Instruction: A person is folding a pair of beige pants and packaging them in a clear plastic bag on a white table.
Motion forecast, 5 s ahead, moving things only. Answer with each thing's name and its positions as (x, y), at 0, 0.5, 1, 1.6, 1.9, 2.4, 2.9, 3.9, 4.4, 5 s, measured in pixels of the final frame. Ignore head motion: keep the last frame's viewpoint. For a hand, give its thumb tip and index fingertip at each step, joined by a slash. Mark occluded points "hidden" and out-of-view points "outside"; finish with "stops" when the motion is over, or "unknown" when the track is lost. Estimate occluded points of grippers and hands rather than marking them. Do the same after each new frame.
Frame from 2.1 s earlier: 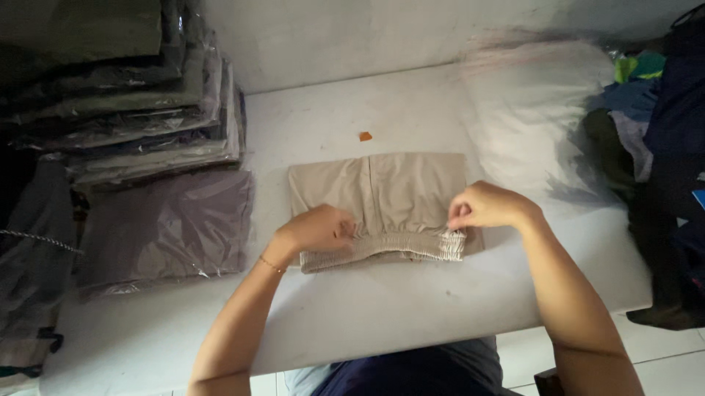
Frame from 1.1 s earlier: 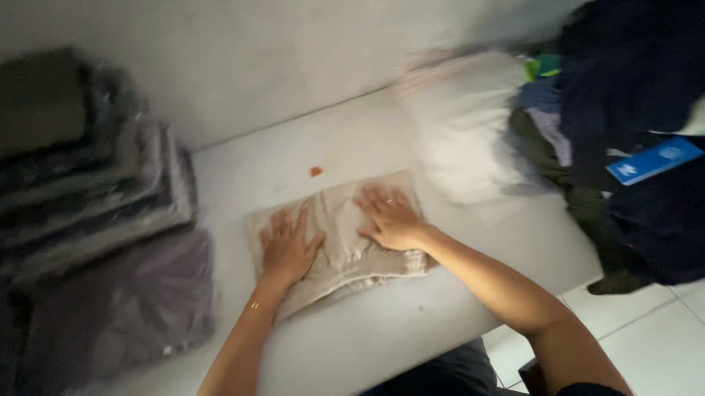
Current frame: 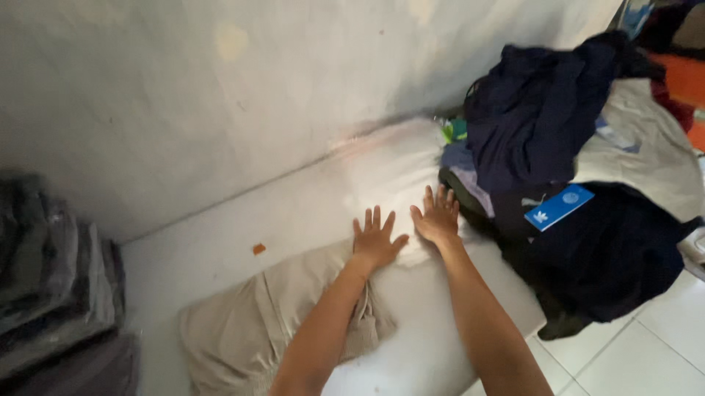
beige pants: (275, 314) (275, 314) (275, 314) (275, 314) (275, 314) (275, 314) (275, 314) (275, 314) (275, 314) (334, 308)
clear plastic bag: hidden (398, 190) (377, 201) (311, 233) (260, 303) (282, 327) (269, 331) (274, 326) (243, 322) (222, 319)
left hand: (408, 237)/(392, 216) (408, 234)/(394, 217) (364, 200)/(326, 208) (274, 212)/(262, 196) (246, 264)/(228, 232) outside/(294, 354) outside/(233, 384) (285, 287)/(284, 286) (254, 283)/(248, 282) (215, 283)/(207, 281)
right hand: (413, 207)/(429, 189) (412, 209)/(419, 198) (401, 199)/(399, 193) (391, 221)/(373, 193) (347, 259)/(339, 255) (335, 268)/(337, 260) (346, 286)/(352, 275) (348, 268)/(348, 252) (342, 301)/(370, 290) (382, 272)/(387, 240)

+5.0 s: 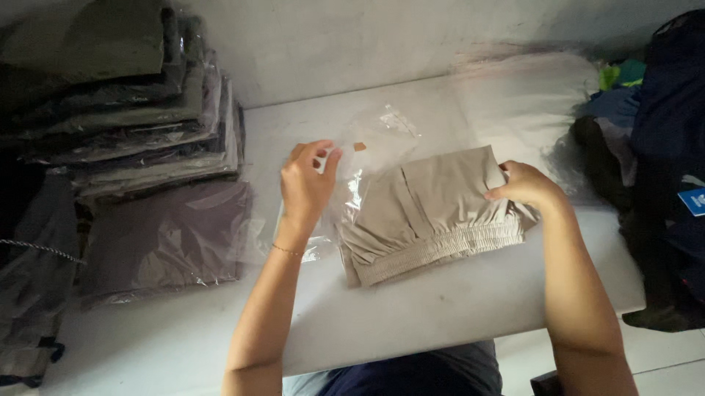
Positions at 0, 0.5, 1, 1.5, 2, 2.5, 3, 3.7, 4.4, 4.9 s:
beige pants: (432, 212) (381, 226) (383, 223) (467, 179) (477, 184) (451, 209) (418, 212) (392, 196) (399, 237) (348, 248)
clear plastic bag: (336, 187) (332, 199) (320, 200) (320, 198) (342, 208) (348, 198) (329, 194) (330, 215) (332, 230) (330, 239)
left hand: (337, 153)/(332, 150) (329, 153)/(325, 153) (325, 149)/(321, 148) (334, 155)/(335, 156) (394, 208)/(397, 205) (381, 183)/(382, 183) (402, 191)/(398, 176) (394, 231)/(401, 241) (383, 195)/(357, 162) (416, 212)/(407, 212)
right hand: (484, 197)/(497, 169) (408, 206)/(407, 202) (351, 236)/(358, 228) (504, 173)/(498, 155) (521, 176)/(507, 158) (464, 195)/(454, 183) (412, 193)/(405, 190) (420, 190)/(407, 188) (404, 235)/(387, 237) (406, 262)/(413, 262)

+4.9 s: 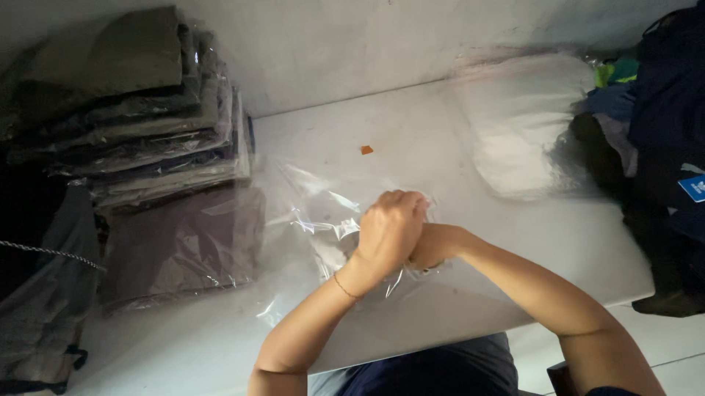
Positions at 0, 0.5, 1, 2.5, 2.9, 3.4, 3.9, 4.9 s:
beige pants: (358, 247) (367, 251) (371, 234) (390, 231) (391, 224) (366, 202) (361, 204) (363, 208)
clear plastic bag: (344, 236) (358, 231) (364, 230) (393, 226) (394, 224) (389, 222) (384, 220) (391, 222)
left hand: (425, 208)/(416, 208) (476, 223)/(475, 221) (450, 226)/(451, 199) (454, 345)/(432, 296) (463, 344)/(451, 295) (469, 319)/(474, 311) (432, 263)/(443, 250) (307, 252)/(312, 213)
right hand: (414, 261)/(421, 261) (408, 243)/(406, 244) (415, 214)/(396, 214) (397, 295)/(370, 271) (414, 265)/(393, 232) (389, 229)/(375, 209) (379, 263)/(356, 223) (374, 270)/(348, 240)

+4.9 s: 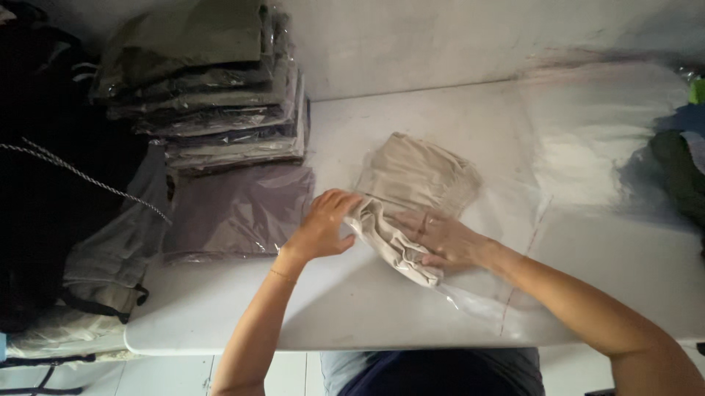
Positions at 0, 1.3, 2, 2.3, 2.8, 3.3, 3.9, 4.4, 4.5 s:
left hand: (352, 236)/(362, 199) (342, 228)/(351, 201) (329, 229)/(326, 200) (318, 205)/(313, 197) (327, 188)/(332, 195) (343, 194)/(346, 194) (336, 195)/(323, 186) (336, 191)/(324, 190) (335, 196)/(317, 189)
right hand: (417, 263)/(393, 230) (443, 260)/(445, 248) (438, 262)/(444, 253) (439, 266)/(442, 241) (419, 245)/(394, 221) (370, 214)/(361, 197) (343, 235)/(337, 217) (361, 232)/(342, 214) (366, 227)/(351, 220)

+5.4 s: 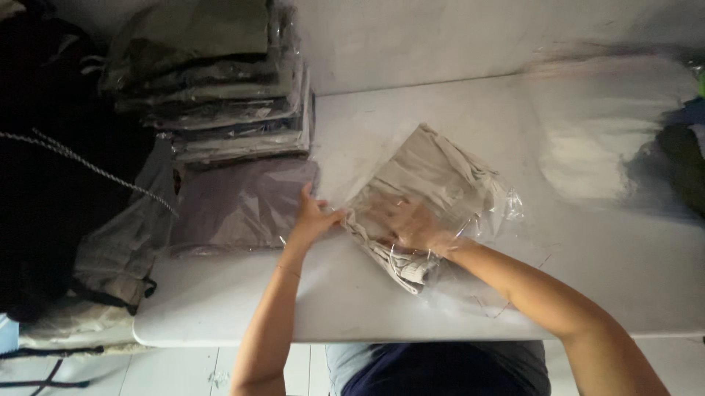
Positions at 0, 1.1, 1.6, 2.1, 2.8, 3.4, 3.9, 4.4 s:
beige pants: (423, 204) (451, 183) (451, 183) (451, 183) (437, 176) (464, 183) (467, 184) (470, 187)
clear plastic bag: (441, 220) (460, 227) (460, 220) (469, 223) (464, 212) (484, 222) (488, 224) (494, 225)
left hand: (342, 209)/(307, 185) (491, 345)/(473, 287) (496, 346)/(472, 284) (526, 343)/(533, 332) (476, 259)/(486, 263) (478, 254)/(491, 244) (488, 262)/(501, 253) (494, 265)/(512, 254)
right hand: (380, 239)/(365, 215) (454, 253)/(440, 234) (439, 252)/(431, 227) (447, 234)/(439, 212) (374, 176)/(359, 166) (404, 172)/(401, 156) (408, 187)/(419, 164) (454, 228)/(460, 189)

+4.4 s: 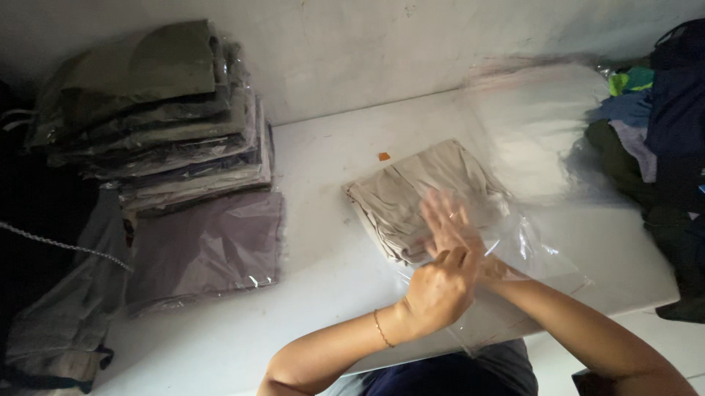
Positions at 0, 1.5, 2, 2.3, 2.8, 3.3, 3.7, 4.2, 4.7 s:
beige pants: (424, 199) (422, 196) (416, 192) (415, 184) (409, 192) (416, 199) (411, 199) (408, 223) (406, 238)
clear plastic bag: (454, 231) (446, 233) (437, 225) (428, 230) (428, 237) (423, 245) (416, 236) (398, 171) (395, 214)
left hand: (459, 271)/(472, 258) (403, 218)/(383, 194) (366, 218)/(350, 196) (396, 231)/(389, 199) (405, 251)/(400, 221) (342, 251)/(368, 233) (341, 249)/(357, 225) (313, 204)/(320, 221) (353, 236)/(331, 225)
right hand: (419, 238)/(418, 200) (446, 215)/(452, 187) (442, 263)/(448, 226) (495, 319)/(455, 305) (427, 201)/(418, 178) (480, 202)/(456, 200) (489, 225)/(462, 208) (480, 184)/(478, 198) (459, 234)/(456, 200)

